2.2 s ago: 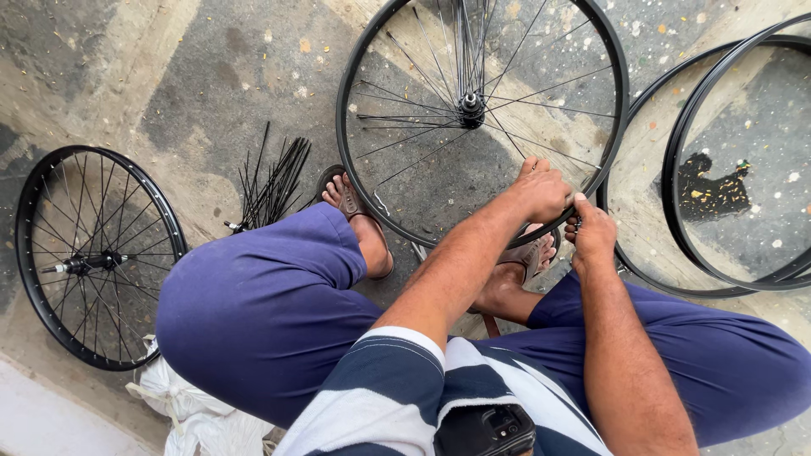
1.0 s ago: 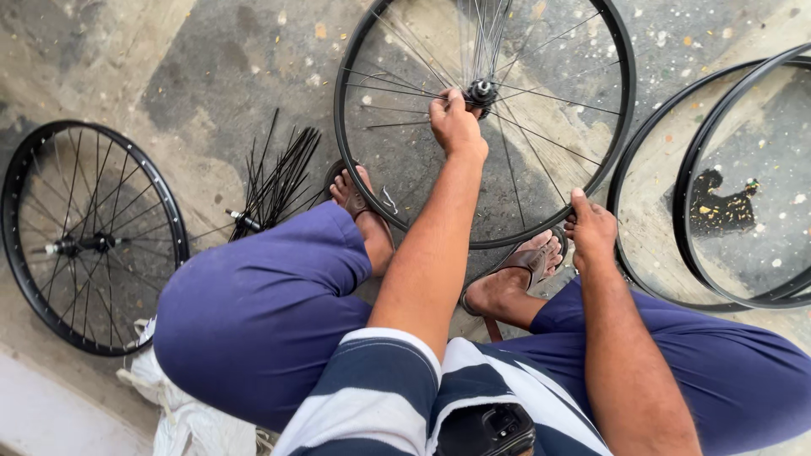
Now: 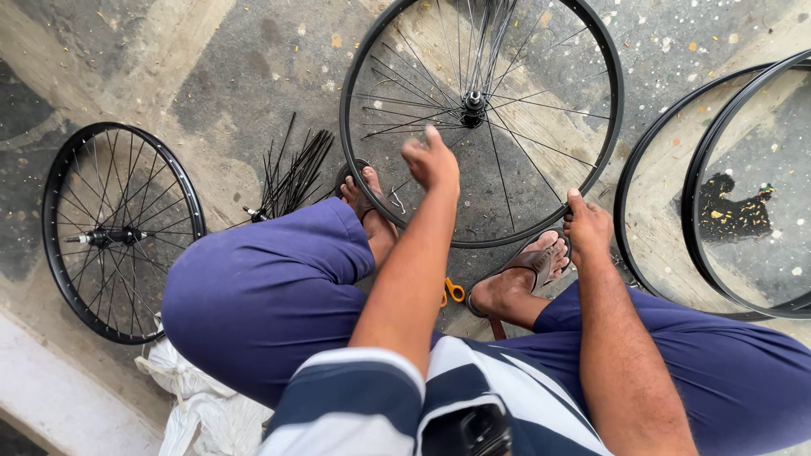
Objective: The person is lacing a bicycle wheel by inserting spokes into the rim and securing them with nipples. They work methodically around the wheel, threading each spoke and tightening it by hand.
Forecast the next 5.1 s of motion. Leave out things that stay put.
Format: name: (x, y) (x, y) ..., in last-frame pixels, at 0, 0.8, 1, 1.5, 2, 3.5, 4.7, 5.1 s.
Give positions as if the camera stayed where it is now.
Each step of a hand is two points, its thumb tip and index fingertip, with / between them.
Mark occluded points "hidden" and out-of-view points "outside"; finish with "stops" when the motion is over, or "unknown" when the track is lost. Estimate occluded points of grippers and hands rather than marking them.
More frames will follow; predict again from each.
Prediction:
partly laced black bicycle wheel: (482, 109) (478, 99) (468, 97) (475, 101) (477, 104) (477, 96) stops
handful of small metal spoke nipples: hidden (595, 210) (595, 217) (582, 217) (578, 226) hidden hidden hidden
left hand: (433, 130)/(425, 144) (551, 188)/(550, 195) (553, 182)/(551, 188) (560, 182)/(555, 188) stops
right hand: (572, 191)/(570, 207) (600, 192)/(600, 185) (598, 198)/(600, 188) (586, 197)/(587, 196) (574, 209)/(577, 202) (564, 205)/(570, 199) (570, 203)/(569, 196) (568, 199)/(565, 191)

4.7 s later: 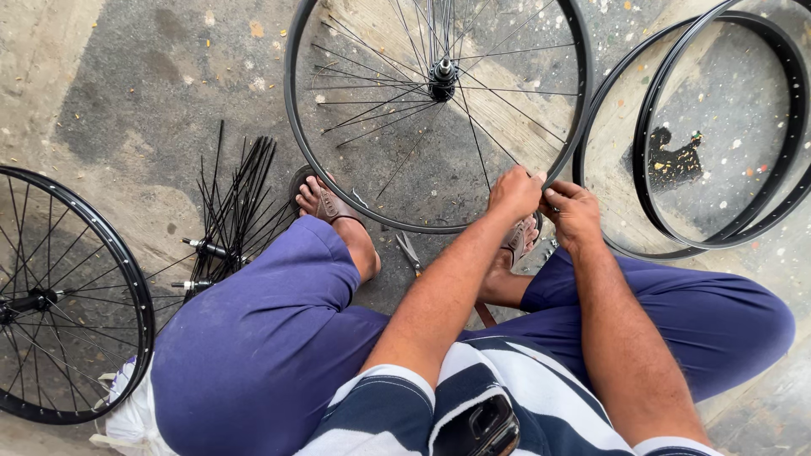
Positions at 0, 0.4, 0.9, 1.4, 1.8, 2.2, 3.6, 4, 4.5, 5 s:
partly laced black bicycle wheel: (438, 81) (442, 82) (443, 83) (443, 87) (442, 92) (449, 90) (448, 102) stops
left hand: (540, 176)/(528, 180) (541, 175)/(530, 178) (541, 176)/(531, 180) (544, 175)/(531, 178) (542, 177)/(527, 182) (489, 167)/(474, 148) (528, 183)/(520, 177) stops
right hand: (549, 191)/(545, 183) (547, 189)/(542, 179) (547, 189)/(544, 181) (545, 188)/(542, 182) (544, 188)/(541, 184) (551, 188)/(548, 180) (532, 206)/(535, 203) stops

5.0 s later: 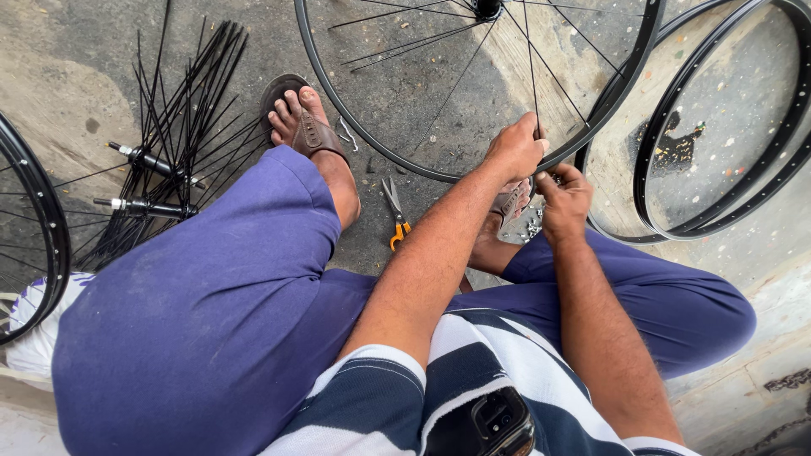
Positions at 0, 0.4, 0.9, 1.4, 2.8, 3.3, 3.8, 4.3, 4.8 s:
partly laced black bicycle wheel: (480, 25) (479, 27) (478, 24) (472, 23) outside outside outside outside outside
handful of small metal spoke nipples: hidden hidden hidden hidden hidden hidden (532, 177) (530, 168) (519, 164)
left hand: (545, 145)/(537, 136) (544, 146)/(535, 137) (544, 144)/(535, 135) (542, 143)/(533, 136) (531, 136)/(523, 131) (530, 144)/(522, 124) (534, 144)/(522, 117) (525, 142)/(510, 115) (520, 141)/(502, 117)
right hand: (540, 174)/(546, 165) (542, 173)/(548, 164) (536, 173)/(542, 164) (538, 168)/(544, 161) (527, 162)/(533, 155) (527, 160)/(533, 148) (536, 158)/(536, 150) (564, 137)/(529, 150) (555, 134)/(521, 151)

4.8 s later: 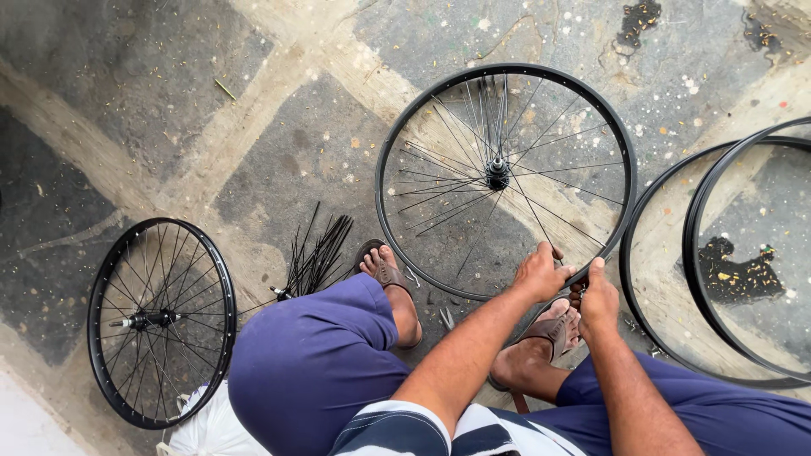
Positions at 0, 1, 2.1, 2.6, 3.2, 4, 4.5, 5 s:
partly laced black bicycle wheel: (504, 181) (511, 182) (504, 186) (505, 182) (485, 208) stops
left hand: (573, 272)/(554, 255) (580, 269)/(564, 257) (479, 235)/(466, 211) (534, 222)/(530, 196) (499, 236)/(496, 231) (513, 253)/(502, 235) (478, 238)/(456, 221) (460, 224)/(457, 222)
right hand: (603, 261)/(579, 281) (612, 260)/(588, 279) (562, 269)/(571, 278) (554, 272)/(563, 274) (576, 260)/(581, 268) (578, 259)/(582, 269) (575, 261)/(580, 273) (568, 272)/(578, 284)

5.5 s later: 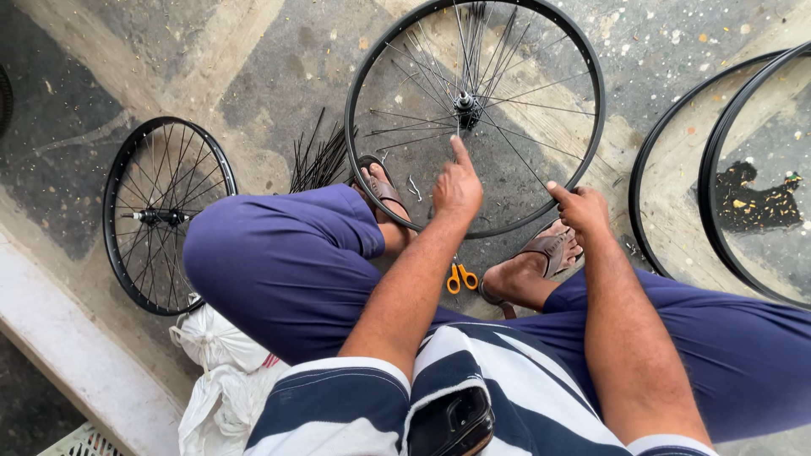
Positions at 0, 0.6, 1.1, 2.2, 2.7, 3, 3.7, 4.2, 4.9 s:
handful of small metal spoke nipples: hidden (586, 203) (573, 200) (570, 220) hidden hidden hidden hidden (568, 227)
left hand: (468, 176)/(454, 144) (535, 195)/(533, 201) (553, 184)/(553, 191) (563, 189)/(558, 195) (558, 188)/(556, 197) (562, 191)/(563, 192) (561, 191)/(557, 194) (556, 192)/(553, 200) (554, 196)/(548, 208)
right hand: (551, 186)/(560, 203) (586, 184)/(583, 179) (583, 182)/(582, 185) (565, 207)/(570, 201) (560, 206)/(567, 202) (563, 205)/(570, 201) (559, 204)/(565, 199) (562, 208)/(562, 201) (567, 207)/(571, 202)

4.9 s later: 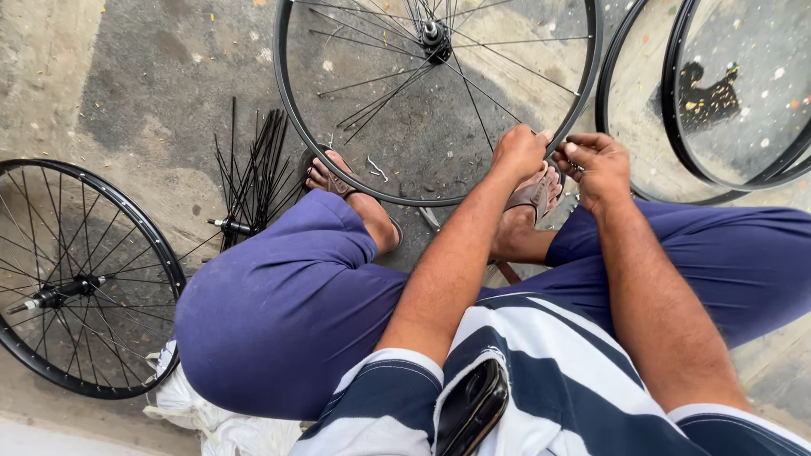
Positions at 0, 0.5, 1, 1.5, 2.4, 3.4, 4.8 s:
partly laced black bicycle wheel: (438, 53) (446, 54) (441, 65) (457, 59) (466, 53) (470, 70) (455, 59)
left hand: (548, 135)/(539, 147) (557, 128)/(539, 126) (559, 144)/(554, 138) (544, 65)/(532, 68) outside (530, 166)/(528, 166) (564, 131)/(559, 137)
right hand: (569, 147)/(570, 139) (564, 142)/(560, 135) (565, 140)/(562, 134) (573, 132)/(572, 125) (573, 128)/(573, 123) (592, 140)/(591, 134) (572, 154)/(576, 145)

